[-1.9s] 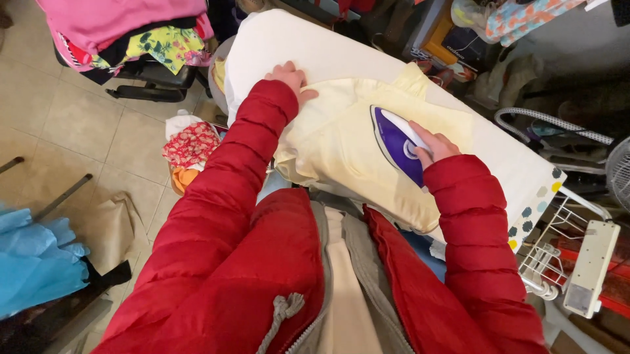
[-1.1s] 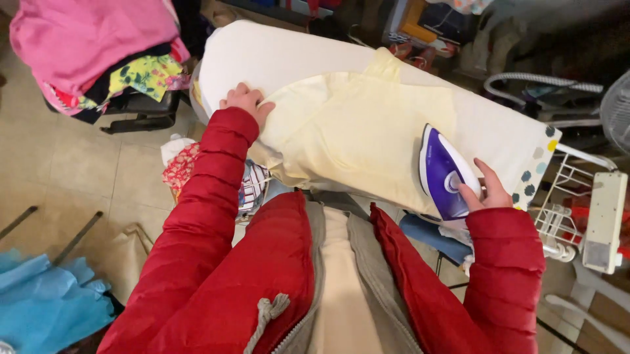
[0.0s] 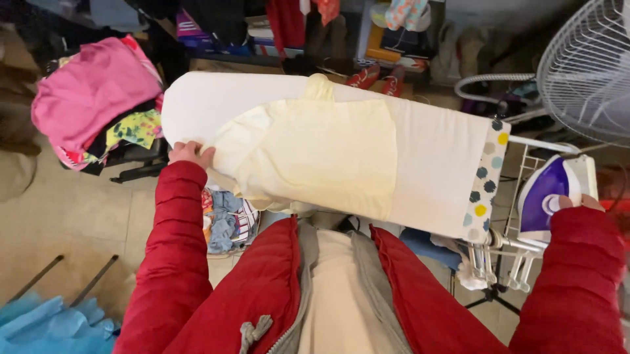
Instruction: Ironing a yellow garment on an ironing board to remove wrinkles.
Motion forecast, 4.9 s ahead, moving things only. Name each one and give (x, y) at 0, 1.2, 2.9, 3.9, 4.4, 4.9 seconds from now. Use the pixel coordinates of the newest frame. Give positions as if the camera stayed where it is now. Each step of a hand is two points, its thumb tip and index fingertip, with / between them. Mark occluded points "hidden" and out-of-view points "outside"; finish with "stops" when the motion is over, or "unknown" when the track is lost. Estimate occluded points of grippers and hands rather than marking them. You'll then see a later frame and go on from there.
pale yellow garment: (310, 149) (312, 147) (326, 111) (304, 137) (297, 136) (305, 123)
left hand: (212, 148)/(199, 148) (221, 139)/(212, 140) unknown
right hand: (564, 199)/(583, 199) (443, 202)/(438, 199) (425, 52)/(423, 55) (404, 148)/(403, 157) (393, 120)/(400, 133) (402, 98)/(414, 105)

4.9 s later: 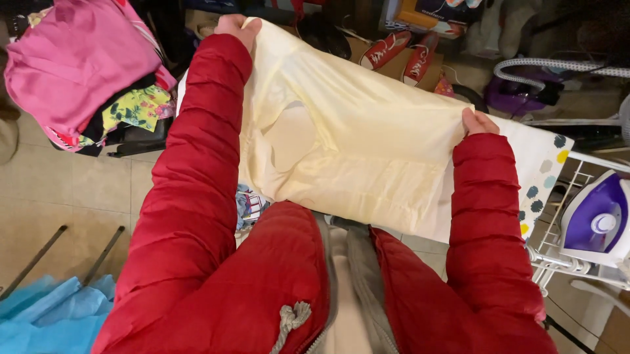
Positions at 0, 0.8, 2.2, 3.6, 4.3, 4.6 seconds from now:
pale yellow garment: (349, 133) (344, 142) (336, 137) (337, 139) stops
left hand: (259, 23)/(251, 29) (219, 159)/(195, 154) (200, 160)/(201, 163) (276, 191)/(275, 193) (241, 193)/(229, 185) (251, 186)/(244, 194)
right hand: (466, 111)/(474, 115) (419, 211)/(425, 216) (421, 236)/(425, 234) (402, 243)/(409, 237) (409, 237)/(416, 234) (409, 239)/(410, 237)

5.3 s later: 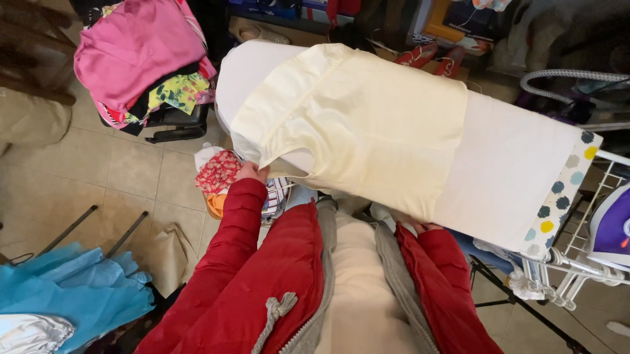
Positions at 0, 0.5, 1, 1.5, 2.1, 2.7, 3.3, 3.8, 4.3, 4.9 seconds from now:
left hand: (267, 169)/(258, 171) (273, 159)/(274, 156) (279, 165)/(272, 162) (306, 176)/(302, 176) (267, 151)/(268, 160) (261, 151)/(263, 160) (254, 153)/(254, 158) (309, 188)/(305, 182) stops
right hand: (414, 227)/(422, 228) (435, 186)/(442, 191) (443, 182)/(442, 186) (444, 182)/(443, 186) (445, 182)/(443, 187) (446, 181)/(443, 187) (438, 187)/(439, 190) (424, 221)/(429, 220) (418, 226)/(422, 223) (416, 223)/(418, 222)

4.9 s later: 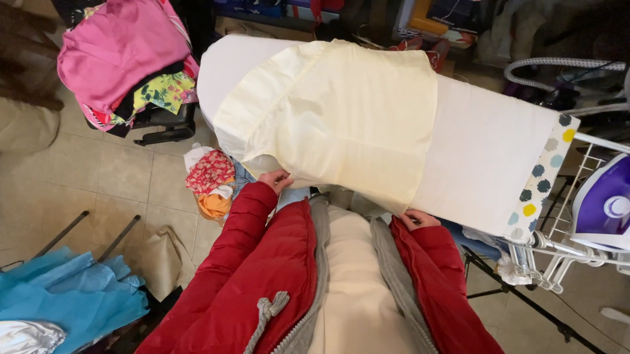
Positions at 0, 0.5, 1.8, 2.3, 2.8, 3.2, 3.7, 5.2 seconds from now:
purple and white iron: (605, 205) (605, 205) (530, 234) (382, 184) (374, 166) (377, 165) (384, 177) (412, 180)
right hand: (401, 212)/(403, 211) (476, 220)/(471, 214) (557, 265)/(557, 230) (377, 199)/(380, 186) (367, 172)/(374, 160) (370, 170)/(377, 157) (378, 182)/(384, 167) (414, 186)/(422, 169)

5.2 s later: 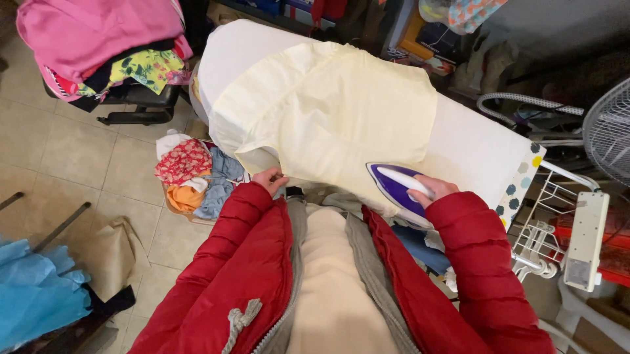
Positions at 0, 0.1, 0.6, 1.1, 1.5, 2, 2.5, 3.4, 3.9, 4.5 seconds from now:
purple and white iron: (403, 188) (409, 182) (417, 191) (420, 199) (366, 187) (316, 161) (303, 149) (294, 141) (292, 141) (288, 138)
left hand: (288, 179)/(282, 176) (288, 178)/(282, 176) (285, 179)/(281, 177) (287, 179)/(280, 171) (290, 178)/(286, 172) (291, 179)/(288, 175) (285, 161)/(282, 159) (269, 152)/(268, 155) (269, 152)/(266, 155) (231, 109)/(216, 102)
right hand: (410, 192)/(417, 177) (413, 188)/(421, 174) (423, 193)/(430, 181) (426, 199)/(432, 186) (377, 191)/(381, 176) (321, 160)/(328, 154) (307, 149)/(308, 133) (298, 139)/(295, 115) (297, 142)/(289, 117) (295, 138)/(284, 115)

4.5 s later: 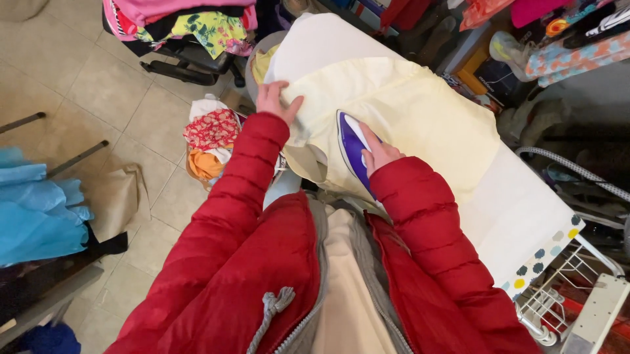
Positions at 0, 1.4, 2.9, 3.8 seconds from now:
purple and white iron: (356, 149) (357, 162) (344, 155) (357, 159)
left hand: (299, 101)/(286, 89) (301, 93)/(292, 99) (298, 134)/(305, 137) (294, 139)/(294, 143)
right hand: (364, 152)/(358, 125) (361, 165)/(349, 140) (352, 157)/(345, 130) (362, 166)/(358, 141)

